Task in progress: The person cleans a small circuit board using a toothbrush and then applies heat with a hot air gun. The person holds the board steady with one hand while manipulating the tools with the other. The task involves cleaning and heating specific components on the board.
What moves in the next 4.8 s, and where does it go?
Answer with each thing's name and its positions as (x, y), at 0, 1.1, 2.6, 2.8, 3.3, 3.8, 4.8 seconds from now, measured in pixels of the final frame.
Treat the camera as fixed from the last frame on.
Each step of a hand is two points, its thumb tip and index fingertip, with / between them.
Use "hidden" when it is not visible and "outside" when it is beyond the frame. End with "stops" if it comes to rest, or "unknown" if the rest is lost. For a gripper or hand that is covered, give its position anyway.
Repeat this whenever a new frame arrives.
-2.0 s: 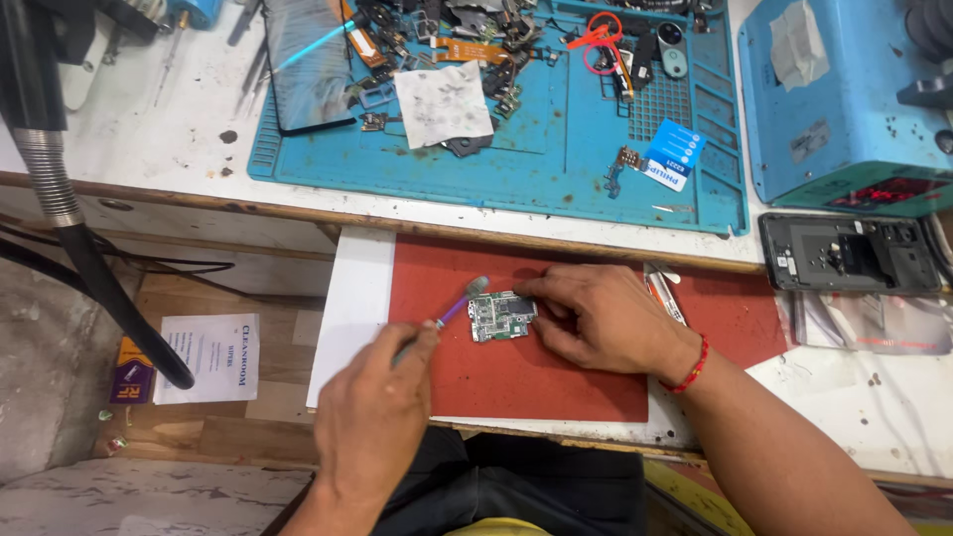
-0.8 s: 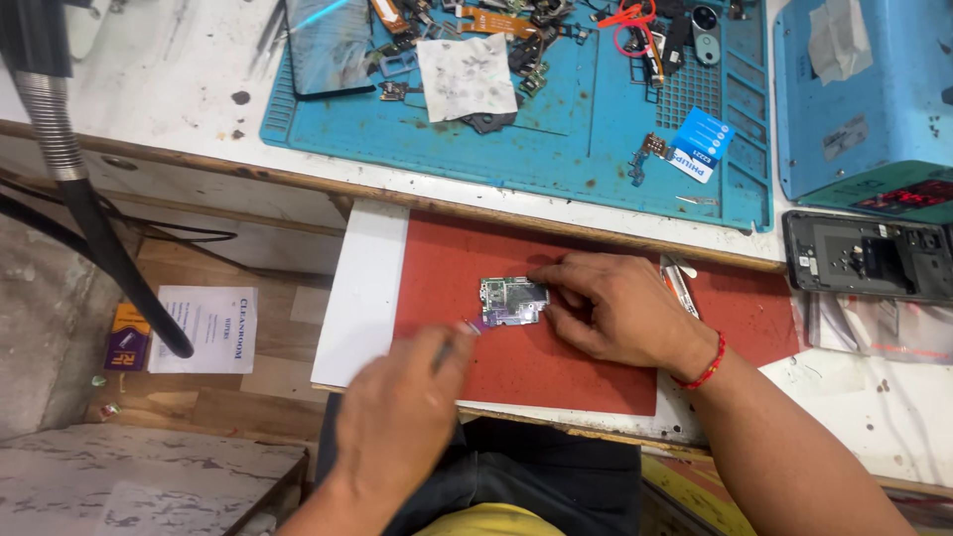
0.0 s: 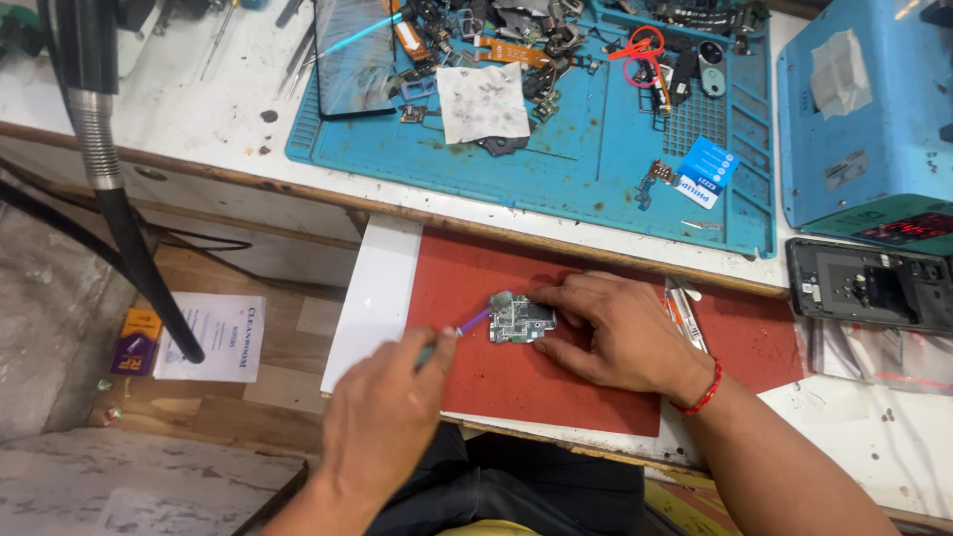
purple and teal toothbrush: (433, 347) (442, 356) (458, 374) (471, 387) (469, 383) (476, 386) (455, 377)
left hand: (434, 360)/(445, 327) (439, 366)/(458, 339) (436, 410)/(462, 344) (452, 438)/(476, 356) (446, 431)/(470, 360) (442, 429)/(469, 368) (441, 418)/(455, 359)

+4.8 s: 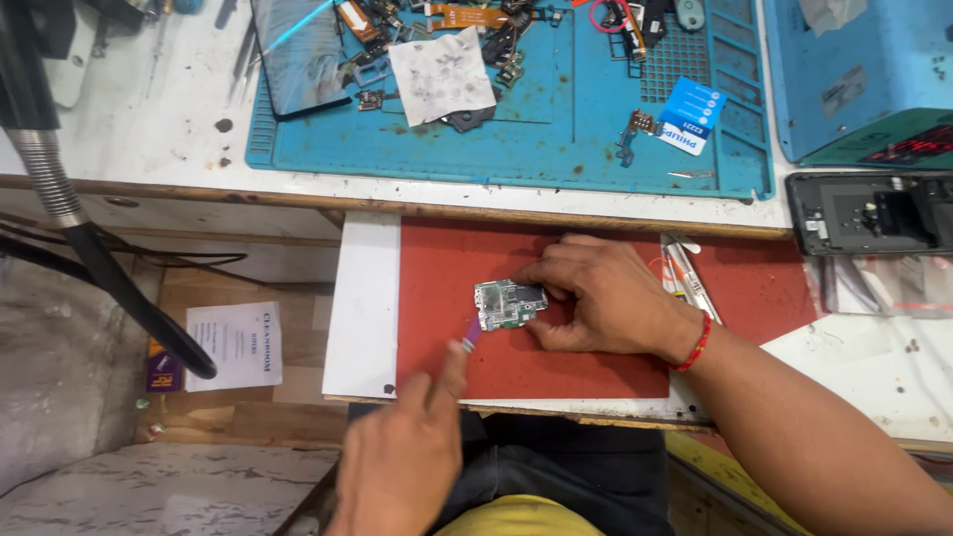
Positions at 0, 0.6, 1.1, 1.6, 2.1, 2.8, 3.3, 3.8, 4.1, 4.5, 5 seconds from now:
purple and teal toothbrush: (456, 362) (474, 373) (473, 371) (476, 374) (449, 359) (455, 362) (447, 357) (452, 226) (456, 147) (469, 141) (469, 141)
black hot air gun with hose: (18, 57) (18, 57) (18, 57) (18, 57) (18, 57) (18, 57) (18, 57) (18, 57) (18, 57) outside outside
left hand: (447, 404)/(453, 343) (454, 423)/(467, 354) (449, 424)/(466, 349) (448, 419)/(472, 355) (440, 403)/(448, 342) (448, 409)/(453, 347) (436, 404)/(444, 344) (438, 256)/(450, 217) (469, 167)/(472, 121) (50, 94)/outside outside
right hand: (538, 326)/(522, 287) (537, 325)/(520, 289) (536, 324)/(518, 286) (537, 328)/(520, 288) (539, 328)/(523, 289) (537, 327)/(522, 287) (536, 328)/(522, 284) (539, 334)/(522, 287) (537, 346)/(523, 300) (545, 333)/(527, 289) (550, 333)/(529, 290)

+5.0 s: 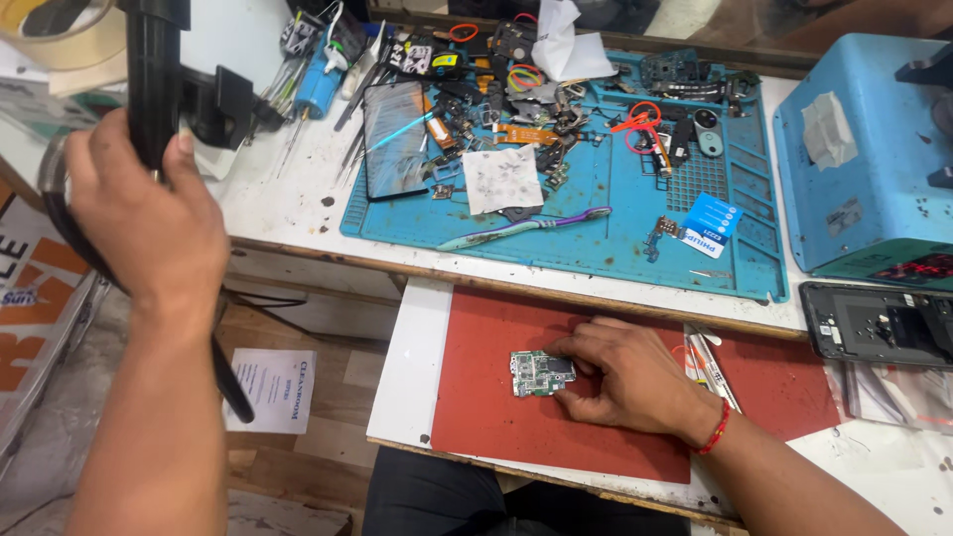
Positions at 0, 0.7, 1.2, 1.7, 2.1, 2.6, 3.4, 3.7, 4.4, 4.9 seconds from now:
black hot air gun with hose: (153, 82) (512, 362) (406, 414) (391, 394) (402, 404) (408, 404) (414, 414) (400, 395) (403, 396) (409, 397)
left hand: (174, 145)/(140, 126) (489, 492)/(458, 466) (473, 395)/(476, 370) (439, 372)/(449, 363) (450, 375)/(457, 367) (455, 380)/(460, 369) (458, 379)/(460, 365) (456, 369)/(457, 357) (462, 370)/(458, 354) (472, 383)/(468, 359)
right hand: (569, 396)/(552, 354) (548, 389)/(576, 335) (554, 382)/(547, 329) (566, 364)/(553, 349) (566, 369)/(554, 351) (565, 381)/(555, 357) (557, 375)/(546, 339) (562, 377)/(545, 345) (565, 381)/(549, 351) (566, 383)/(547, 352)

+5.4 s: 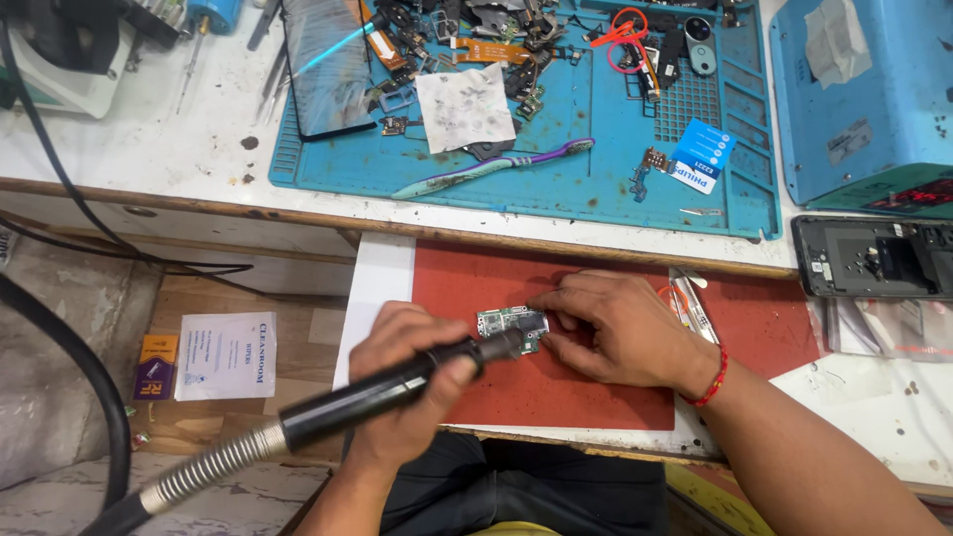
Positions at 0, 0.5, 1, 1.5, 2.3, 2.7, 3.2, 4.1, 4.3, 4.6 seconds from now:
black hot air gun with hose: (402, 383) (406, 388) (413, 394) (402, 389) (401, 384) (390, 369) (390, 369) (383, 374) (387, 373) (390, 378)
left hand: (474, 362)/(460, 328) (463, 358)/(456, 330) (465, 361)/(456, 330) (462, 354)/(450, 323) (465, 362)/(457, 331) (457, 347)/(449, 322) (458, 351)/(447, 321) (456, 351)/(448, 325) (454, 346)/(444, 321) (463, 358)/(454, 332)

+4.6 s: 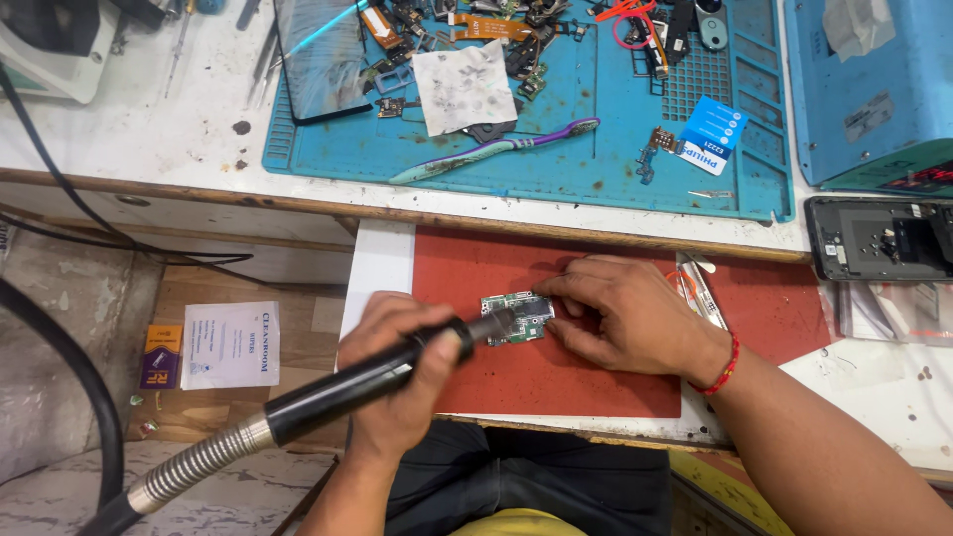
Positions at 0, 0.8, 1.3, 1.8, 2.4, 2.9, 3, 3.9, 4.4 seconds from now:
black hot air gun with hose: (389, 369) (406, 381) (398, 380) (387, 370) (405, 371) (416, 376) (384, 356) (407, 381) (400, 373)

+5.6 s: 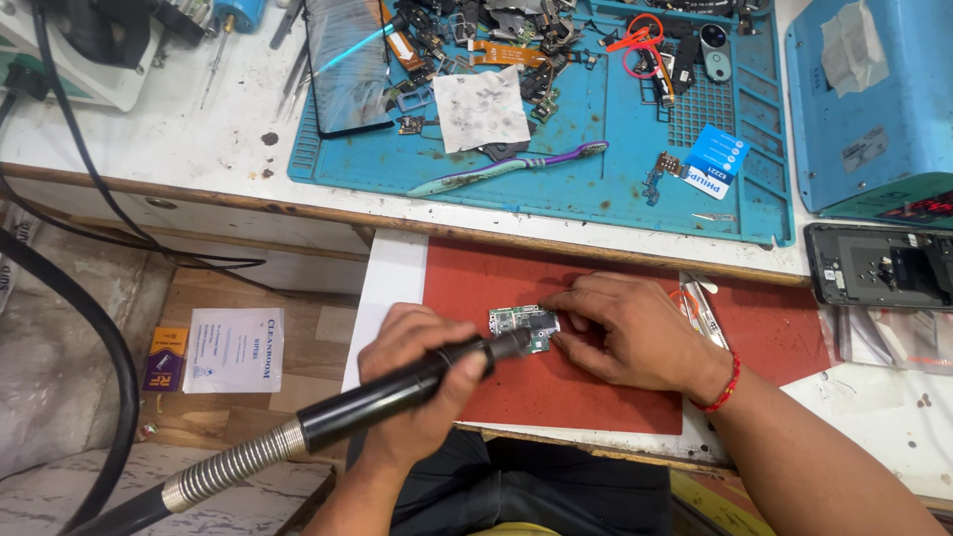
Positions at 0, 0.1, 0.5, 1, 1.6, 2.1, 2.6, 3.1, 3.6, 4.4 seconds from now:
black hot air gun with hose: (414, 383) (405, 380) (420, 389) (415, 380) (415, 378) (409, 368) (411, 366) (415, 384) (419, 383) (402, 365)
left hand: (477, 354)/(466, 329) (474, 360)/(467, 335) (487, 370)/(477, 345) (484, 360)/(474, 336) (483, 355)/(469, 326) (482, 353)/(467, 324) (488, 360)/(476, 324) (484, 363)/(472, 331) (479, 358)/(469, 329) (473, 343)/(460, 316)

